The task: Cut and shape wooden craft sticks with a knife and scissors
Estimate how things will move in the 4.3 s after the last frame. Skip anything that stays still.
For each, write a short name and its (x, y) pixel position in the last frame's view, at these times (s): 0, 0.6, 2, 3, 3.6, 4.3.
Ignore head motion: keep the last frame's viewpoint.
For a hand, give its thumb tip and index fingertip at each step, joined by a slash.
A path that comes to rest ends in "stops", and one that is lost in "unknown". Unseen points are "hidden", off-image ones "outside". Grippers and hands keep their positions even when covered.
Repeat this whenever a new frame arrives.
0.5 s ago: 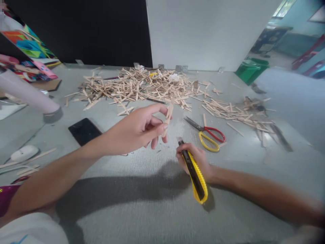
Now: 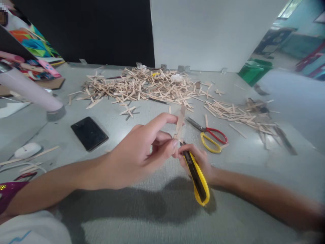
yellow utility knife: (196, 175) (195, 175) (195, 176) (179, 162) stops
wooden craft stick: (180, 123) (181, 126) (189, 141) (176, 146) (183, 132) hidden
wooden craft stick: (170, 110) (170, 110) (170, 110) (170, 110) (170, 110) (167, 131)
left hand: (178, 145)/(181, 130) (177, 143)/(181, 137) (175, 142)/(184, 147) (162, 151)/(163, 156) (164, 131)/(168, 128) (169, 143)/(165, 149)
right hand: (180, 157)/(179, 155) (180, 156)/(179, 154) (179, 157)/(178, 155) (191, 150)/(176, 142) (193, 133)/(192, 136) (192, 136)/(190, 140)

